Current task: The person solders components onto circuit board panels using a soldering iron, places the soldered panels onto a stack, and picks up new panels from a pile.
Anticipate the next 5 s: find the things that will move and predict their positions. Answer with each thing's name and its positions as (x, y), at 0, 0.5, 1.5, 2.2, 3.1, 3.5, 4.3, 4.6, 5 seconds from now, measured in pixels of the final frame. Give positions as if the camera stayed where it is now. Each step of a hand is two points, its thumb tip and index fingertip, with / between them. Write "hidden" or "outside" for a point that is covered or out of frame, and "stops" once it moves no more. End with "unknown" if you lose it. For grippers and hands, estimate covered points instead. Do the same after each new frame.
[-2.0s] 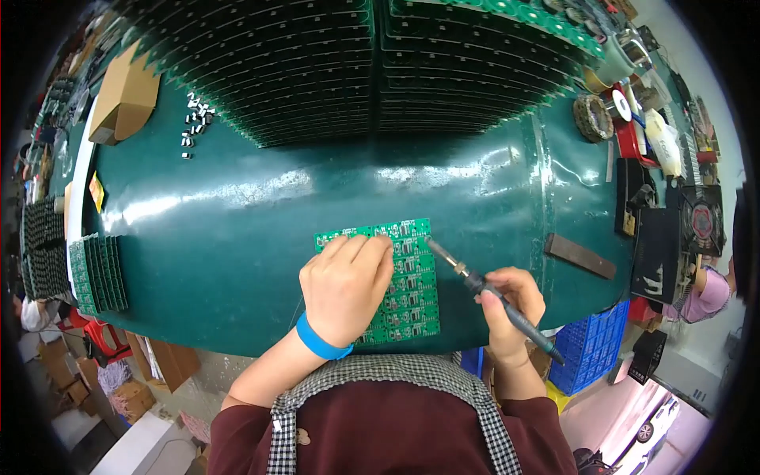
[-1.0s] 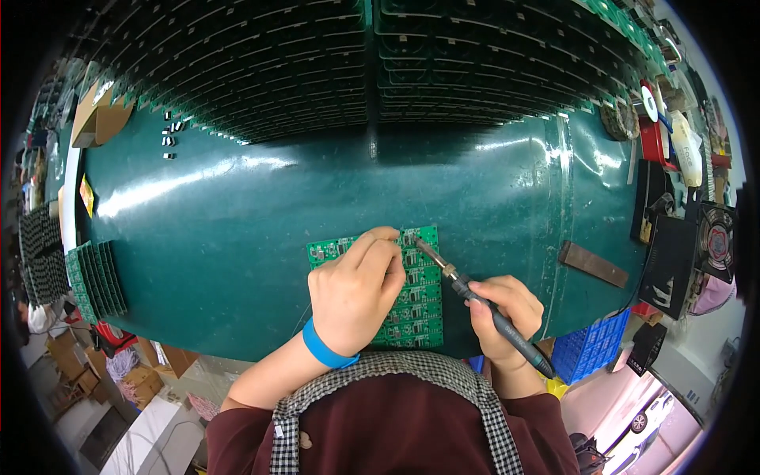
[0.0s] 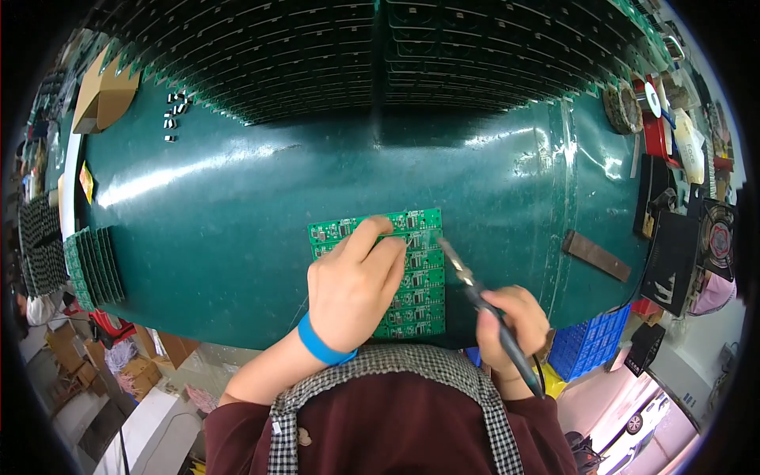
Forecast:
soldering iron: (487, 309) (479, 307) (473, 315) (473, 324) (471, 342) (468, 340) (466, 355) (461, 358) (464, 366)
thin solder wire: (407, 241) (410, 249) (411, 252) (412, 262) (414, 282) (414, 277) (414, 292) (415, 295) (413, 306)
left hand: (394, 253)/(394, 248) (396, 261)/(399, 251) (399, 265)/(402, 256) (398, 271)/(404, 262) (400, 290)/(406, 282) (404, 286)/(409, 279) (402, 303)/(406, 296) (403, 302)/(406, 300) (400, 315)/(404, 311)
right hand: (476, 307)/(487, 293) (471, 304)/(477, 289) (467, 312)/(474, 298) (468, 321)/(472, 307) (473, 339)/(473, 328) (465, 337)/(468, 326) (465, 350)/(466, 341) (460, 356)/(462, 347) (463, 362)/(463, 352)

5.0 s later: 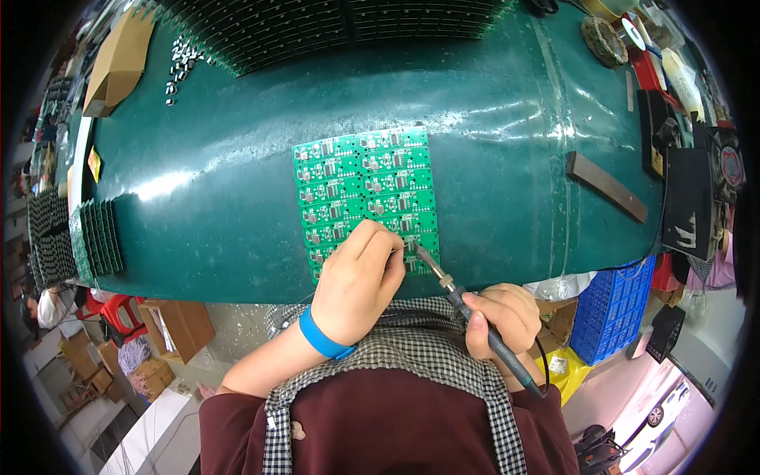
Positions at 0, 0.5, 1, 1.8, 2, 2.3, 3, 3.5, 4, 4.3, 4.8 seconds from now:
soldering iron: (470, 312) (471, 328) (466, 331) (444, 234) (418, 227) (404, 218) (408, 245) (401, 256) (403, 268) (414, 283) (407, 291)
thin solder wire: (406, 243) (403, 259) (410, 259) (307, 149) (331, 166) (333, 160) (337, 179) (347, 187) (343, 197) (342, 222) (347, 219)
left hand: (393, 257)/(396, 248) (391, 266)/(395, 258) (399, 274)/(406, 267) (301, 152)/(294, 145) (322, 174)/(318, 164) (328, 172)/(320, 163) (331, 190)/(325, 180) (335, 203)/(334, 191) (334, 209)/(335, 197) (336, 233)/(332, 220) (336, 228)/(337, 219)
right hand: (470, 308)/(468, 295) (471, 324)/(469, 310) (466, 329)/(463, 316) (436, 237)/(446, 209) (413, 228)/(416, 205) (401, 216)/(400, 195) (408, 243)/(405, 220) (402, 257)/(398, 234) (404, 268)/(397, 247) (416, 282)/(410, 264) (407, 291)/(400, 271)

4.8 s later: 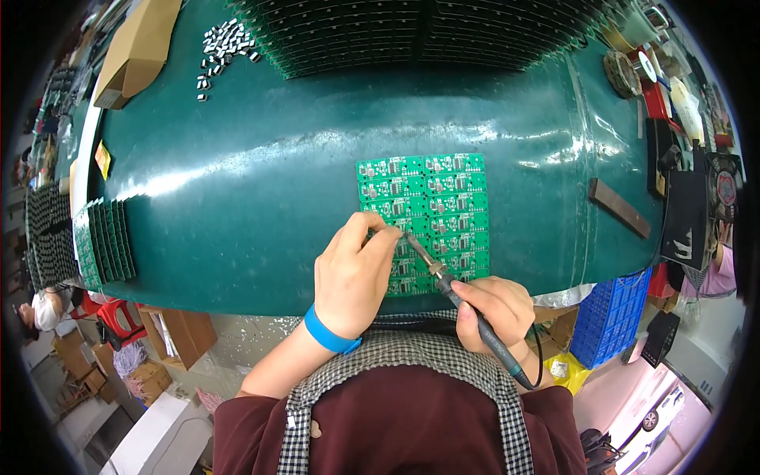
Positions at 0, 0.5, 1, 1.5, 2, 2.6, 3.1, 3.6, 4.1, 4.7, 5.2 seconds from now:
soldering iron: (462, 302) (462, 297) (472, 299) (464, 312) (468, 328) (460, 336) (461, 343) (471, 345) (478, 338) (467, 311) (478, 325)
thin solder wire: (401, 233) (394, 241) (393, 258) (396, 252) (399, 267) (404, 269) (404, 275) (397, 277) (392, 273) (375, 260) (373, 264)
left hand: (390, 241)/(393, 233) (382, 247)/(384, 241) (383, 260)/(385, 256) (388, 259)/(386, 251) (390, 276)/(389, 265) (398, 278)/(398, 275) (395, 284)/(394, 280) (386, 283)/(383, 279) (377, 278)/(380, 272) (372, 255)/(358, 236) (377, 258)/(360, 236)
right hand: (460, 301)/(457, 283) (459, 293)/(459, 277) (468, 300)/(470, 281) (464, 310)/(462, 293) (470, 324)/(468, 310) (463, 333)/(459, 321) (463, 337)/(459, 327) (473, 342)/(469, 330) (477, 338)/(475, 323) (466, 308)/(465, 294) (483, 326)/(479, 312)

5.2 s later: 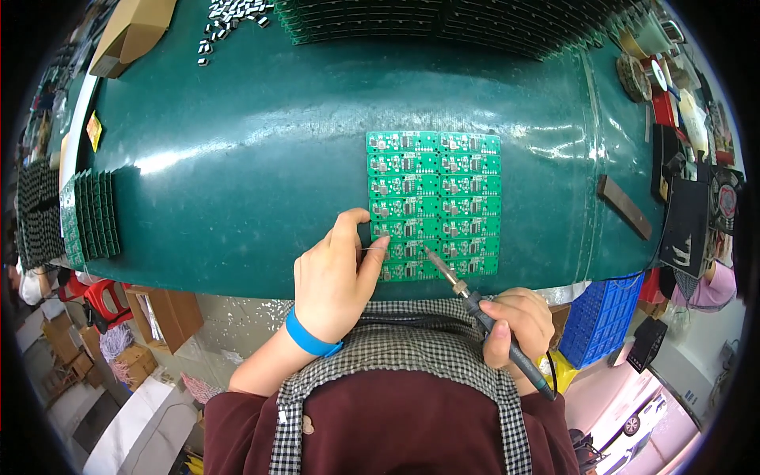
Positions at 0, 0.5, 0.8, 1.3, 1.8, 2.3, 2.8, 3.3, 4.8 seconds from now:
soldering iron: (486, 317) (481, 284) (519, 281) (517, 257) (504, 258) (498, 259) (568, 251) hidden (717, 239)
green circuit board panel: (436, 205) (436, 205) (437, 207) (435, 203) (435, 203) (435, 203) (436, 209) (298, 161) (63, 232)
green circuit board panel: hidden hidden hidden hidden hidden hidden hidden outside (570, 76)
thin solder wire: (375, 248) (374, 251) (373, 252) (362, 226) (398, 207) (400, 206) (359, 226) hidden hidden
right hand: (491, 318)/(487, 303) (481, 286)/(479, 270) (523, 285)/(524, 264) (516, 255)/(513, 243) (509, 251)/(504, 239) (493, 255)/(493, 240) (573, 257)/(574, 242) (677, 129)/(674, 114) (684, 190)/(706, 196)

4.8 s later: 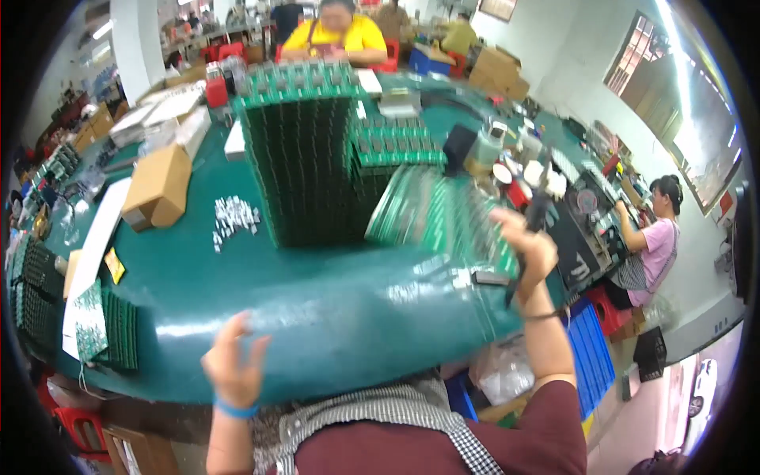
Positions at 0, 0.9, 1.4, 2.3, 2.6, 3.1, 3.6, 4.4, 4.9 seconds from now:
soldering iron: (531, 237) (438, 312) (427, 311) (459, 306) (431, 308) (410, 293) (410, 302) (429, 298) (426, 309)
green circuit board panel: (442, 220) (385, 343) (371, 346) (386, 357) (370, 346) (368, 343) (369, 342) (365, 328) (369, 330)
thin solder wire: hidden (336, 360) (323, 357) (331, 365) (327, 357) (326, 357) (324, 353) (313, 341) (318, 335)
left hand: (261, 335)/(242, 315) (329, 355)/(335, 343) (317, 352)/(325, 341) (330, 358)/(329, 352) (319, 357)/(326, 348) (318, 355)/(326, 348) (315, 354)/(325, 347) (310, 336)/(318, 328) (325, 336)/(317, 336)
right hand: (495, 237)/(500, 228) (420, 333)/(423, 328) (413, 331)/(415, 327) (422, 333)/(441, 322) (416, 329)/(419, 320) (396, 320)/(400, 302) (397, 332)/(404, 315) (407, 318)/(413, 301) (406, 325)/(416, 316)

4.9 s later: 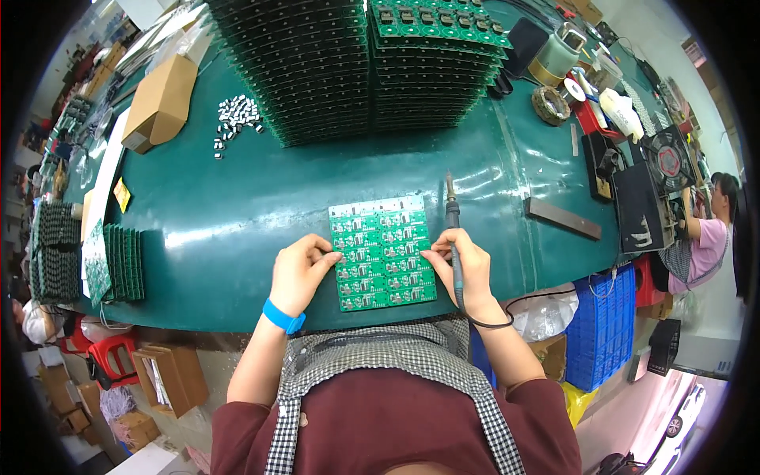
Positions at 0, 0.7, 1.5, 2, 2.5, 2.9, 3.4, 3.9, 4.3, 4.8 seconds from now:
soldering iron: (454, 235) (475, 254) (456, 254) (462, 265) (455, 272) (460, 281) (460, 288) (451, 273) (466, 287) (460, 293)
thin solder wire: (325, 255) (395, 214) (399, 214) (402, 225) (404, 228) (403, 238) (407, 244) (402, 239) (400, 254) (403, 251)
left hand: (333, 257)/(325, 256) (383, 222)/(385, 214) (391, 222)/(391, 215) (395, 234)/(394, 225) (398, 240)/(400, 228) (396, 248)/(397, 239) (394, 251)/(399, 243) (393, 248)/(393, 242) (394, 268)/(394, 258) (396, 265)/(396, 257)
right hand: (427, 252)/(440, 243) (471, 258)/(474, 246) (453, 255)/(454, 243) (461, 265)/(460, 254) (455, 273)/(455, 262) (460, 280)/(457, 270) (458, 288)/(457, 276) (449, 277)/(450, 259) (464, 290)/(468, 276) (461, 291)/(460, 279)

